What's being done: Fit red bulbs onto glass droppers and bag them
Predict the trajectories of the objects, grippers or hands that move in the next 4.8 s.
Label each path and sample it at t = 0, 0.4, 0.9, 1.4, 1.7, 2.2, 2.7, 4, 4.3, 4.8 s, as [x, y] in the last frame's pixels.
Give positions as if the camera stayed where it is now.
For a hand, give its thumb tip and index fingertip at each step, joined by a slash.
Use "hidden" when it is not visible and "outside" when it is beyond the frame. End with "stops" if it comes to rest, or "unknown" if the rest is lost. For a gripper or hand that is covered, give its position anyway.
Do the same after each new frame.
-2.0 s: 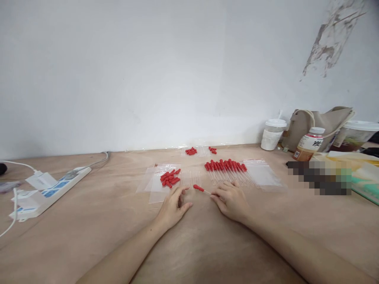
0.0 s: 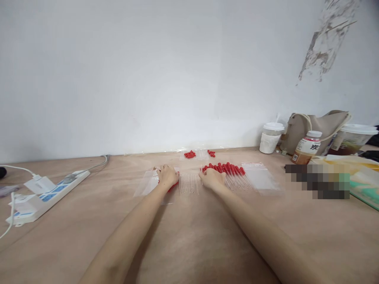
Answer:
red rubber bulb: hidden [187, 199] [186, 204] [186, 208] [189, 213] [188, 217] [197, 187] hidden hidden hidden
clear glass dropper tube: hidden [213, 181] [201, 201] [200, 205] [200, 209] [200, 214] [207, 193] hidden hidden hidden
clear glass dropper tube: hidden hidden hidden hidden hidden hidden hidden hidden [203, 182] [217, 191]
left hand: [179, 171]/[175, 173] [187, 198]/[187, 197] [190, 204]/[191, 208] [190, 207]/[192, 210] [193, 214]/[194, 217] [194, 218]/[194, 220] [185, 209]/[187, 200] [162, 183]/[160, 185] [166, 174]/[165, 174] [173, 172]/[172, 170]
right hand: [202, 172]/[205, 178] [214, 181]/[210, 178] [208, 203]/[204, 204] [207, 205]/[203, 208] [209, 207]/[204, 211] [204, 212]/[208, 220] [212, 195]/[212, 199] [202, 182]/[204, 186] [205, 184]/[207, 187] [221, 193]/[222, 197]

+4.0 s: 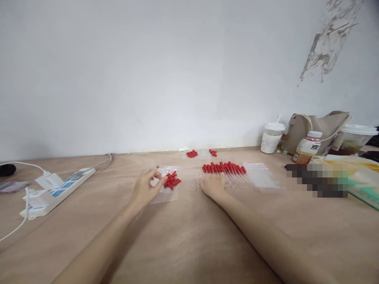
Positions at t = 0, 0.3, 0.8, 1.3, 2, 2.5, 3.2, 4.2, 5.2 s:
red rubber bulb: hidden hidden hidden [187, 201] [188, 199] [190, 207] [189, 207] [206, 170] hidden
clear glass dropper tube: hidden [205, 181] [219, 189] [205, 195] [201, 200] [202, 204] [200, 205] hidden hidden
left hand: [167, 180]/[165, 183] [169, 173]/[168, 173] [176, 170]/[175, 169] [187, 202]/[190, 196] [191, 201]/[194, 202] [194, 208]/[196, 211] [193, 208]/[195, 208] [184, 202]/[185, 202] [172, 183]/[170, 183]
right hand: [204, 180]/[206, 184] [208, 182]/[209, 185] [223, 191]/[224, 195] [213, 198]/[206, 196] [208, 202]/[204, 203] [208, 203]/[204, 206] [203, 204]/[205, 211] [208, 174]/[211, 179] [204, 180]/[206, 182]

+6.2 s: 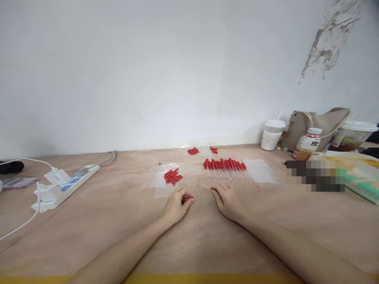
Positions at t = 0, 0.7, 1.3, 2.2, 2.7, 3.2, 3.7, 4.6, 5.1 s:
red rubber bulb: [188, 198] [192, 197] [193, 202] [191, 202] [191, 205] [192, 206] [191, 207] [191, 204] [217, 164]
clear glass dropper tube: [209, 188] [205, 197] [204, 201] [201, 203] [203, 205] [202, 205] [202, 206] [202, 203] hidden
left hand: [193, 200]/[192, 199] [195, 199]/[195, 200] [197, 203]/[199, 206] [198, 205]/[196, 207] [197, 208]/[192, 210] [197, 209]/[190, 211] [195, 209]/[192, 211] [197, 205]/[196, 206] [189, 198]/[189, 194]
right hand: [215, 192]/[210, 192] [211, 199]/[206, 200] [210, 199]/[205, 203] [203, 201]/[205, 208] [206, 204]/[206, 208] [206, 204]/[208, 210] [207, 204]/[211, 211] [205, 203]/[207, 208] [221, 166]/[221, 169]

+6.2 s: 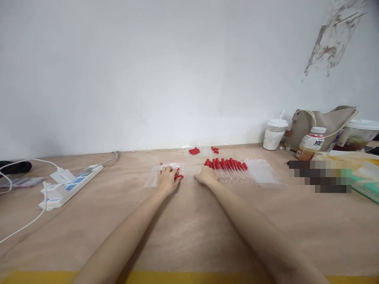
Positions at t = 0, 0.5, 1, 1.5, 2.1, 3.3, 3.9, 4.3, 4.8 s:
red rubber bulb: hidden hidden [189, 187] [191, 192] [191, 194] [194, 196] [200, 164] [203, 164] hidden
clear glass dropper tube: hidden hidden [211, 179] [205, 191] [203, 194] [202, 199] [202, 170] hidden hidden
left hand: [181, 176]/[178, 176] [181, 176]/[180, 177] [187, 189]/[192, 185] [193, 193]/[196, 193] [194, 196]/[196, 198] [194, 199]/[199, 192] [189, 197]/[190, 196] [188, 197]/[190, 196] [176, 171]/[174, 172]
right hand: [197, 176]/[201, 174] [197, 177]/[200, 174] [214, 181]/[210, 179] [210, 194]/[207, 197] [208, 196]/[204, 199] [208, 201]/[208, 209] [203, 169]/[204, 173] [200, 170]/[203, 172] [198, 176]/[197, 173]

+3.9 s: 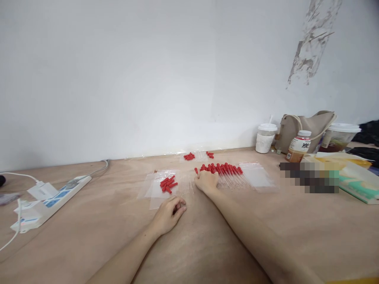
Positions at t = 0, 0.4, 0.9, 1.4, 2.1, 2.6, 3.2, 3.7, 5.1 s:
red rubber bulb: hidden hidden hidden hidden [191, 204] [192, 210] [191, 215] [192, 211] hidden
clear glass dropper tube: hidden hidden hidden [214, 183] [205, 200] [203, 207] [203, 213] [201, 210] hidden
left hand: [185, 207]/[186, 206] [185, 207]/[186, 206] [171, 179]/[169, 180] [174, 172]/[172, 174] [193, 205]/[196, 208] [196, 211]/[198, 216] [197, 216]/[198, 219] [195, 215]/[198, 211] [190, 209]/[184, 215]
right hand: [198, 176]/[200, 179] [196, 177]/[199, 178] [194, 183]/[193, 181] [218, 187]/[214, 187] [212, 202]/[206, 201] [211, 206]/[203, 206] [209, 211]/[211, 218] [205, 209]/[206, 214] [196, 181]/[198, 181]

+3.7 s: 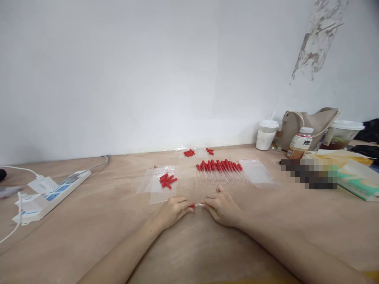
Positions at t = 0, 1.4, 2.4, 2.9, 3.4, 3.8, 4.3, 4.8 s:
red rubber bulb: hidden hidden [180, 190] [190, 203] [189, 202] [189, 206] [190, 209] [191, 203]
clear glass dropper tube: hidden hidden [213, 186] [203, 198] [202, 201] [202, 204] [202, 206] [199, 204]
left hand: [194, 209]/[197, 206] [189, 204]/[184, 209] [180, 191]/[182, 191] [192, 205]/[191, 199] [193, 204]/[193, 206] [194, 207]/[195, 211] [197, 209]/[196, 213] [194, 205]/[196, 205]
right hand: [204, 205]/[205, 209] [195, 177]/[197, 177] [218, 189]/[213, 189] [210, 201]/[206, 202] [209, 203]/[205, 205] [207, 203]/[204, 207] [207, 206]/[207, 212] [205, 205]/[204, 211]

